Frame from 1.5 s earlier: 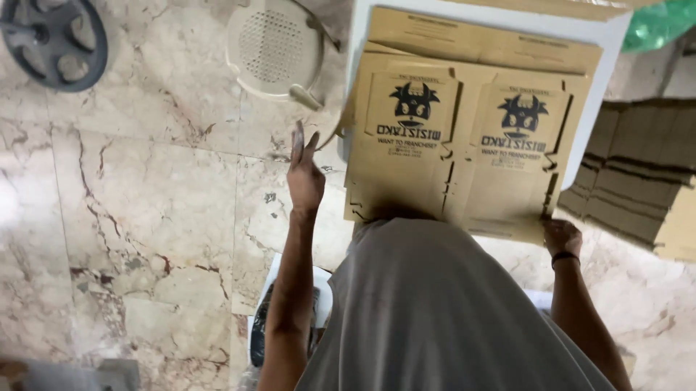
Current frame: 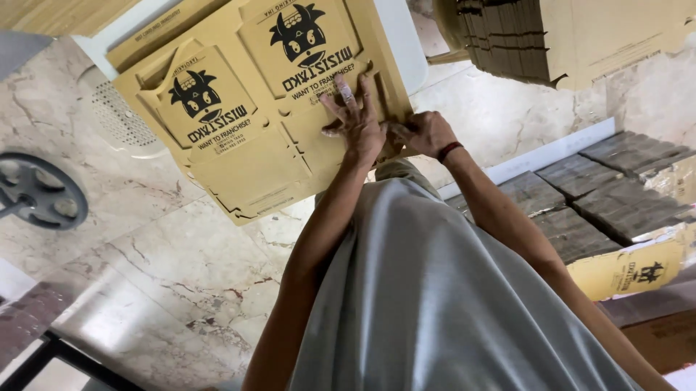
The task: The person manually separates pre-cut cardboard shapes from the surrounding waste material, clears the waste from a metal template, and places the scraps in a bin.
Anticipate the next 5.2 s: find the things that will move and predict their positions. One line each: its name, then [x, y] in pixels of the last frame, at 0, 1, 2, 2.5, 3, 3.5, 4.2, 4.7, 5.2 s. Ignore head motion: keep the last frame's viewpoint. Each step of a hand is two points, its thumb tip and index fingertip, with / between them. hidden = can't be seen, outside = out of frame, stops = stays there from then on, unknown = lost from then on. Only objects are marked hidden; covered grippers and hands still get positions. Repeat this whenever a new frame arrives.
printed cardboard box cutouts: [321, 71] [321, 79] [321, 88] [323, 92] [321, 89] [322, 95] [326, 82] [329, 84] [333, 90]
pile of printed die-cut cardboard sheets: [228, 136] [225, 137] [213, 138] [219, 141] [219, 138] [219, 139] [230, 142] [238, 149] [238, 154]
left hand: [378, 126]/[361, 80] [370, 138]/[374, 92] [325, 166]/[358, 146] [313, 151]/[352, 134] [316, 153]/[353, 133] [316, 149]/[353, 131] [300, 147]/[345, 131] stops
right hand: [406, 134]/[407, 135] [403, 153]/[406, 164] [332, 171]/[333, 193] [313, 185]/[314, 197] [316, 182]/[328, 180] [317, 182]/[317, 188] [315, 174]/[316, 188] [336, 171]/[346, 180] [304, 164]/[319, 162]

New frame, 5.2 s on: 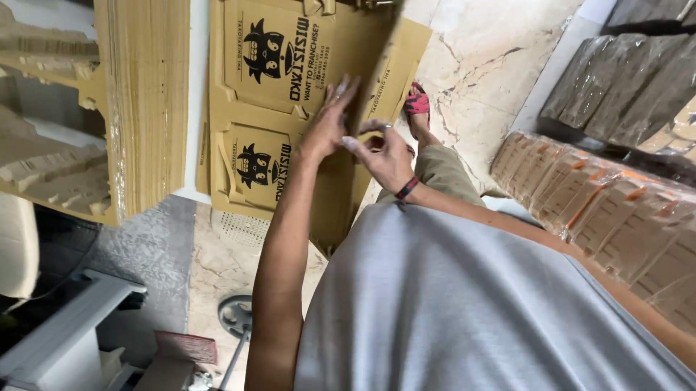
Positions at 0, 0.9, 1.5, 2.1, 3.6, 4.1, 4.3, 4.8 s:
printed cardboard box cutouts: [321, 60] [321, 69] [323, 68] [319, 64] [317, 62] [319, 59] [326, 42] [332, 55]
bunch of cardboard waste frames: [304, 119] [306, 127] [307, 128] [304, 122] [305, 119] [309, 117] [320, 105] [329, 107]
left hand: [341, 129]/[360, 79] [366, 134]/[368, 92] [346, 128]/[386, 89] [357, 122]/[383, 74] [362, 130]/[378, 92] [368, 120]/[377, 88] [401, 119]/[392, 96] [380, 97]/[372, 82]
right hand: [348, 140]/[362, 129] [388, 141]/[389, 145] [381, 151]/[377, 150] [387, 130]/[401, 144] [396, 85]/[398, 96] [391, 52]/[402, 71] [390, 74]/[406, 83] [434, 12]/[436, 16]

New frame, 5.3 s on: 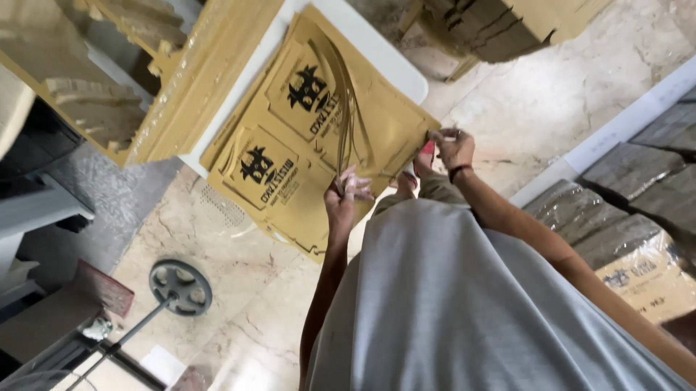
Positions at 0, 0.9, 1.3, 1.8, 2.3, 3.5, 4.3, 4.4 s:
printed cardboard box cutouts: [353, 114] [347, 116] [353, 119] [355, 115] [356, 111] outside outside outside
left hand: [352, 182]/[355, 169] [403, 161]/[405, 169] [369, 162]/[387, 167] [358, 171]/[374, 176] [351, 185]/[361, 195] [421, 158]/[415, 145] [391, 195]/[378, 184] [349, 225]/[329, 223]
right hand: [431, 133]/[440, 133] [431, 133]/[431, 139] [428, 138]/[440, 139] [406, 135]/[414, 137] [398, 129]/[406, 134] outside [659, 56]/[632, 63] [558, 97]/[550, 109]

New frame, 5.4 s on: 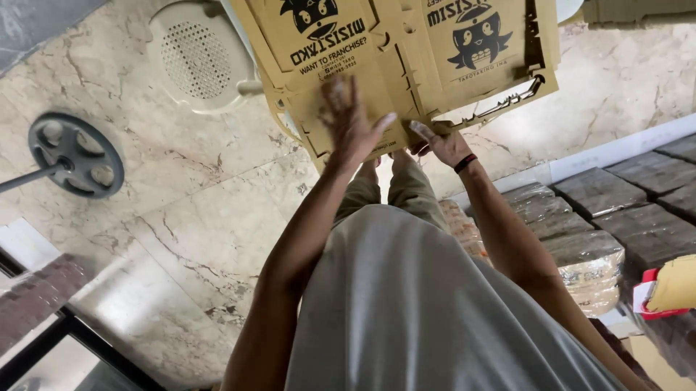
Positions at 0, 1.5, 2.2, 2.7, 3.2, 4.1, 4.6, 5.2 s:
left hand: [392, 117]/[346, 78] [392, 131]/[385, 65] [397, 128]/[387, 67] [400, 127]/[391, 64] [388, 119]/[394, 66] [379, 120]/[382, 68] [379, 172]/[374, 144] [351, 175]/[354, 166]
right hand: [423, 129]/[414, 131] [399, 136]/[410, 140] [419, 120]/[416, 136] [412, 122]/[414, 139] [411, 117]/[422, 137] [411, 128]/[406, 129] stops

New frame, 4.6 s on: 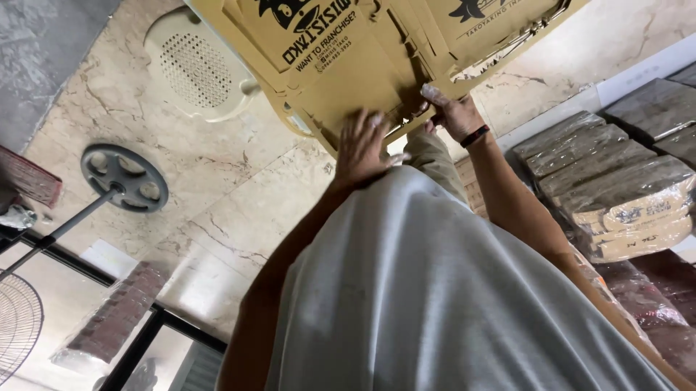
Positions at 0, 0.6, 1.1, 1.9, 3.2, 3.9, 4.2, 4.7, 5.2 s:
bunch of cardboard waste frames: [394, 27] [394, 20] [393, 26] [409, 81] [396, 84] [382, 79] [388, 77] [390, 63] [394, 67]
pile of printed die-cut cardboard sheets: [328, 52] [330, 47] [334, 57] [338, 74] [348, 107] stops
left hand: [397, 150]/[386, 122] [369, 157]/[371, 147] [371, 156]/[379, 134] [351, 149]/[350, 162] [330, 161]/[320, 138] [314, 139]/[313, 139] [314, 150]/[324, 130] [325, 157]/[325, 152] [317, 165]/[325, 175]
right hand: [424, 91]/[424, 92] [422, 94]/[424, 103] [427, 96]/[428, 105] [458, 107]/[459, 78] [468, 43]/[476, 7] [458, 37]/[492, 31] [483, 70]/[480, 17] outside outside

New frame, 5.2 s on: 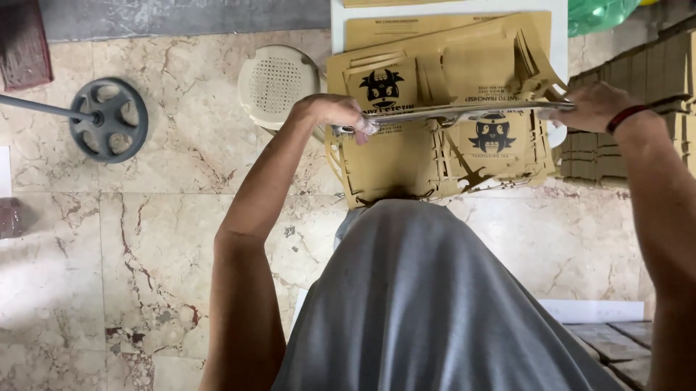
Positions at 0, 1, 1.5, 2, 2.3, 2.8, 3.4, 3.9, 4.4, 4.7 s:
bunch of cardboard waste frames: [446, 109] [452, 77] [481, 36] outside [483, 33] [475, 73] [474, 69] [439, 70] [451, 46] [440, 26]
left hand: [365, 129]/[361, 144] [355, 114]/[347, 132] [354, 61]/[356, 76] outside [335, 28]/[315, 43] [326, 45]/[317, 54] [296, 40]/[307, 56] outside outside outside
right hand: [541, 114]/[561, 112] [622, 100]/[601, 93] [660, 40]/[610, 25] unknown

